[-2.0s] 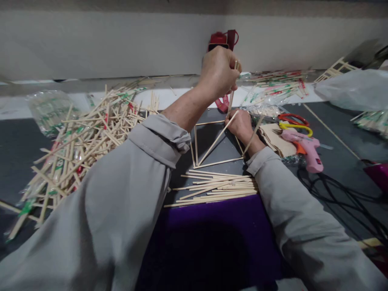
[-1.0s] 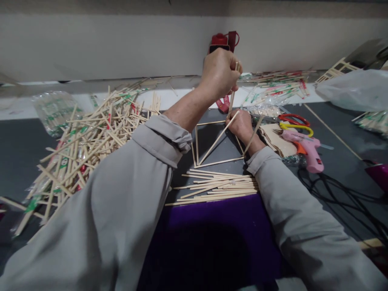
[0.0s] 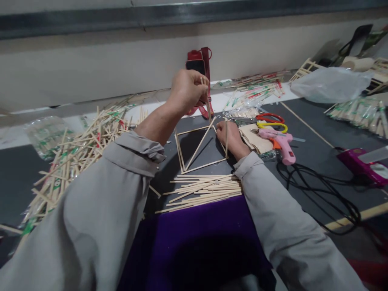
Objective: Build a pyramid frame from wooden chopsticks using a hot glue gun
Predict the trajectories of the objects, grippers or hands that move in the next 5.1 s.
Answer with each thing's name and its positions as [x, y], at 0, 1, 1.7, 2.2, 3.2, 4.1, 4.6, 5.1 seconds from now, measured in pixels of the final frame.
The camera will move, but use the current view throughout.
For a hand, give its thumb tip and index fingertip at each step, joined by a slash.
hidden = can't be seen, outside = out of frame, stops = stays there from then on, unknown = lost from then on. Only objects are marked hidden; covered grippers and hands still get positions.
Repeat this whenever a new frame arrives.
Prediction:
left hand: [208, 91]/[213, 87] [195, 91]/[202, 77] [209, 111]/[218, 110] unknown
right hand: [219, 130]/[215, 132] [218, 125]/[213, 127] [217, 122]/[210, 122] [214, 119]/[213, 119] [219, 123]/[217, 124] stops

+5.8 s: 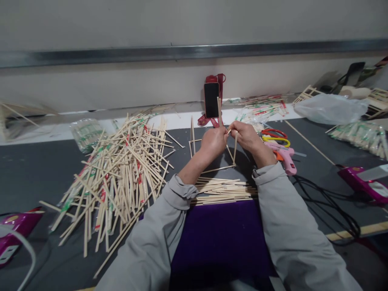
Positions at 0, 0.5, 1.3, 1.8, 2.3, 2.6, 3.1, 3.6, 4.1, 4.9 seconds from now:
left hand: [226, 134]/[226, 137] [227, 135]/[227, 137] [228, 135]/[228, 137] [225, 135]/[228, 137] [226, 134]/[233, 129] [230, 131]/[234, 131] [226, 133]/[232, 133] [229, 134]/[234, 132] stops
right hand: [231, 133]/[230, 134] [232, 133]/[230, 134] [265, 93]/[262, 90] [250, 106]/[246, 107] [238, 133]/[235, 128] [234, 135]/[234, 134] [232, 135]/[234, 137] [231, 138]/[231, 139] [231, 138]/[231, 139] [245, 138]/[242, 137]

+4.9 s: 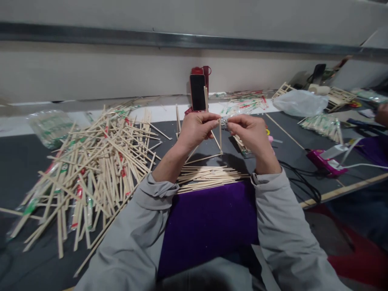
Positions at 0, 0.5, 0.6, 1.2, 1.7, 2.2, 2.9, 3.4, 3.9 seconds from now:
pink hot glue gun: [270, 139] [266, 143] [264, 141] [269, 130] [262, 111] [261, 107] [263, 124] [254, 128] [254, 129]
left hand: [218, 124]/[222, 120] [217, 124]/[222, 120] [217, 124]/[222, 120] [217, 123]/[222, 120] [217, 123]/[222, 120] [216, 123]/[221, 119] [214, 125]/[220, 121] [213, 130]/[213, 129] [213, 132]/[213, 131]
right hand: [230, 125]/[227, 125] [268, 142]/[269, 149] [264, 146]/[266, 152] [265, 139]/[266, 138] [264, 121]/[259, 126] [260, 128]/[255, 125] [258, 142]/[256, 131] [253, 140]/[249, 136] [253, 140]/[250, 138]

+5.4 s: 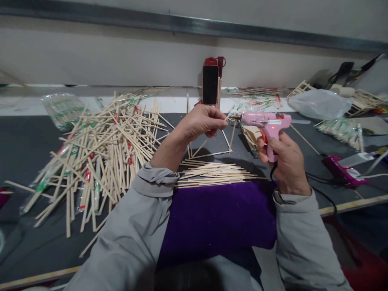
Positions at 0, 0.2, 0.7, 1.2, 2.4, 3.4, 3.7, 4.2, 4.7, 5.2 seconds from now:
pink hot glue gun: [270, 126] [272, 126] [272, 126] [272, 126] [270, 138] [271, 145] stops
right hand: [266, 137]/[265, 139] [267, 137]/[266, 137] [266, 137]/[267, 139] [267, 137]/[266, 139] [267, 137]/[269, 145] [232, 123]/[228, 122] stops

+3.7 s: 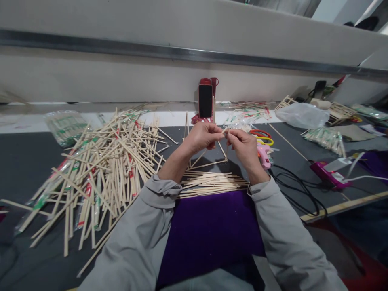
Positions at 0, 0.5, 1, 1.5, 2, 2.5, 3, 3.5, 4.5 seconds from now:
left hand: [222, 137]/[222, 138] [222, 137]/[223, 138] [223, 138]/[223, 138] [223, 137]/[222, 139] [223, 137]/[222, 138] [223, 137]/[222, 139] [222, 137]/[222, 138] [222, 137]/[222, 138] [219, 130]/[220, 129]

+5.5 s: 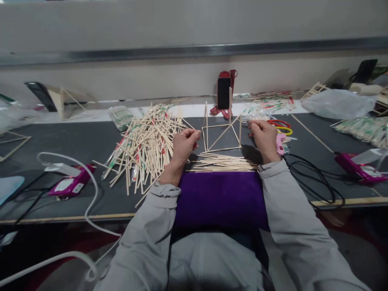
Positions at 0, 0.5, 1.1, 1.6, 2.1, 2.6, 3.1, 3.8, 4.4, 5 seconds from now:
left hand: [200, 132]/[199, 138] [201, 143]/[202, 146] [203, 151]/[204, 150] [204, 157]/[205, 159] [204, 151]/[205, 148] [205, 152]/[207, 150] [205, 152]/[207, 149] stops
right hand: [252, 126]/[247, 126] [252, 127]/[248, 128] [258, 125]/[253, 124] [222, 157]/[220, 157] [220, 151]/[219, 152] [217, 151]/[213, 150] [216, 152]/[213, 149] [213, 147]/[213, 149] stops

